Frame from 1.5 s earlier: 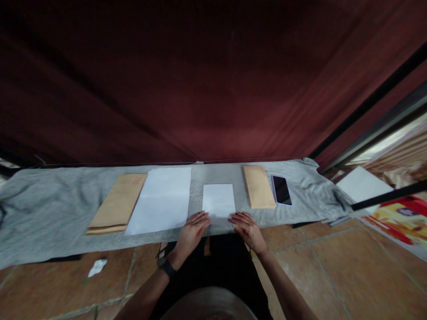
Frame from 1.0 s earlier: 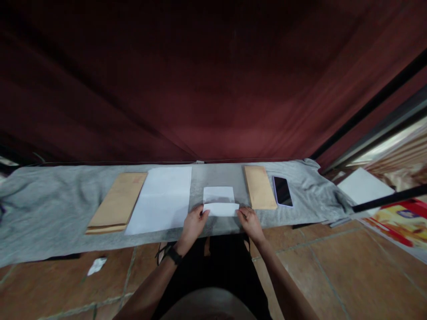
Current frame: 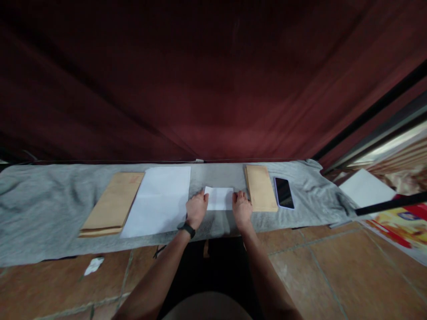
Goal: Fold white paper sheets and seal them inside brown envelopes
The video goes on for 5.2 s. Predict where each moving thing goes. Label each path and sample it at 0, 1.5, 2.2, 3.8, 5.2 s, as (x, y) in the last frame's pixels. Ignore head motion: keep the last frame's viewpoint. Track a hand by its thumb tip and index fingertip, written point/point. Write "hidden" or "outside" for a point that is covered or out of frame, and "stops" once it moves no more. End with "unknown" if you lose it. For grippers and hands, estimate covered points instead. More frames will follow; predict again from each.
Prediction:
left hand: (206, 196)/(203, 196) (215, 202)/(210, 190) (211, 203)/(209, 190) (214, 200)/(208, 188) (214, 214)/(208, 198)
right hand: (236, 195)/(238, 197) (227, 201)/(230, 191) (221, 204)/(222, 192) (227, 202)/(226, 203) (228, 210)/(231, 196)

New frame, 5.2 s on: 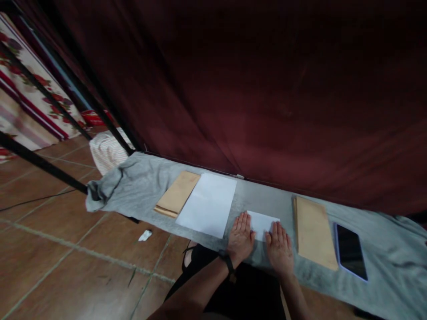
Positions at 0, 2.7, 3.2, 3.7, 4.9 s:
brown envelope: (179, 192) hidden (218, 212) (221, 226) (231, 236)
right hand: (269, 238)/(275, 224) (260, 229)/(262, 218) (252, 227)/(246, 222) (249, 234)/(248, 235) (262, 246)/(261, 245)

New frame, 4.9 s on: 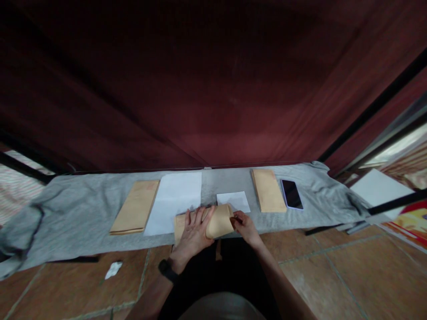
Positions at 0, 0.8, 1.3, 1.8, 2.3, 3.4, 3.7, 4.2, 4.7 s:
folded white paper sheet: (234, 202) (234, 202) (234, 202) (234, 202) (232, 203) (240, 198) (233, 207) (226, 210) (227, 209)
brown envelope: (204, 224) (213, 219) (211, 218) (209, 218) (193, 216) (193, 215) (192, 215) (196, 215) (203, 214)
left hand: (211, 237)/(213, 208) (216, 230)/(232, 211) (214, 231)/(230, 211) (212, 232)/(224, 206) (198, 228)/(201, 200) (199, 229)/(199, 199) (199, 229)/(199, 199) (203, 228)/(204, 199) (209, 228)/(211, 200)

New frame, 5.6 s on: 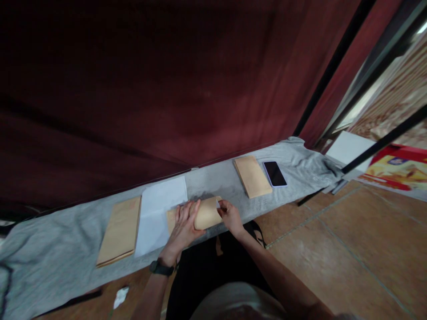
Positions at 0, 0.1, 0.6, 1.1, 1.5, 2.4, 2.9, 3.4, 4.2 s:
brown envelope: (195, 216) (195, 216) (203, 198) (211, 191) (213, 192) (211, 194) stops
left hand: (204, 229)/(199, 202) (204, 228)/(199, 202) (203, 214)/(195, 195) (220, 207)/(218, 208) (212, 208)/(210, 207) (218, 193)/(215, 182) (215, 182)/(214, 174) (222, 198)/(223, 188) (227, 219)/(225, 205)
right hand: (218, 210)/(216, 209) (219, 210)/(218, 205) (224, 203)/(223, 204) (227, 204)/(229, 204) (232, 205)/(233, 204) (227, 213)/(219, 206) (227, 213)/(219, 205) (227, 213)/(220, 207) (230, 211)/(224, 209)

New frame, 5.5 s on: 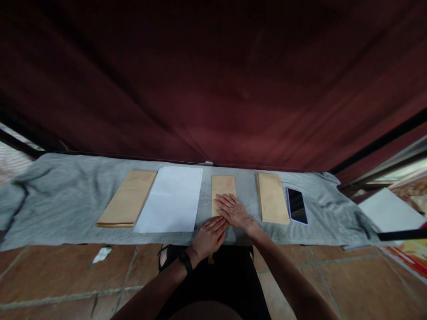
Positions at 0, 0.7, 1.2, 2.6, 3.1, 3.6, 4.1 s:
left hand: (226, 233)/(231, 225) (224, 233)/(230, 225) (225, 232)/(229, 225) (220, 223)/(225, 221) (218, 227)/(225, 223) (219, 233)/(226, 223) (231, 239)/(233, 223)
right hand: (220, 212)/(214, 202) (219, 190)/(219, 180) (224, 211)/(219, 200) (222, 236)/(221, 222) (231, 235)/(229, 222) (238, 235)/(235, 222) (238, 235)/(236, 222)

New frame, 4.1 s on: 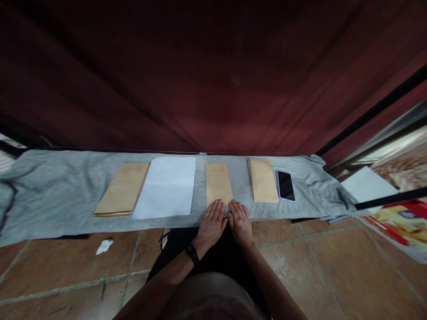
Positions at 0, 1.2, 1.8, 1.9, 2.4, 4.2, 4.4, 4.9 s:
left hand: (225, 219)/(226, 205) (220, 211)/(220, 200) (223, 176)/(223, 168) (223, 177)/(224, 169) (224, 202)/(227, 192) (213, 203)/(214, 193) (220, 200)/(223, 195) (219, 199)/(221, 189)
right hand: (231, 215)/(229, 204) (225, 216)/(223, 205) (225, 215)/(222, 204) (225, 215)/(222, 204) (225, 216)/(223, 205) (224, 211)/(223, 201) (228, 205)/(225, 198) unknown

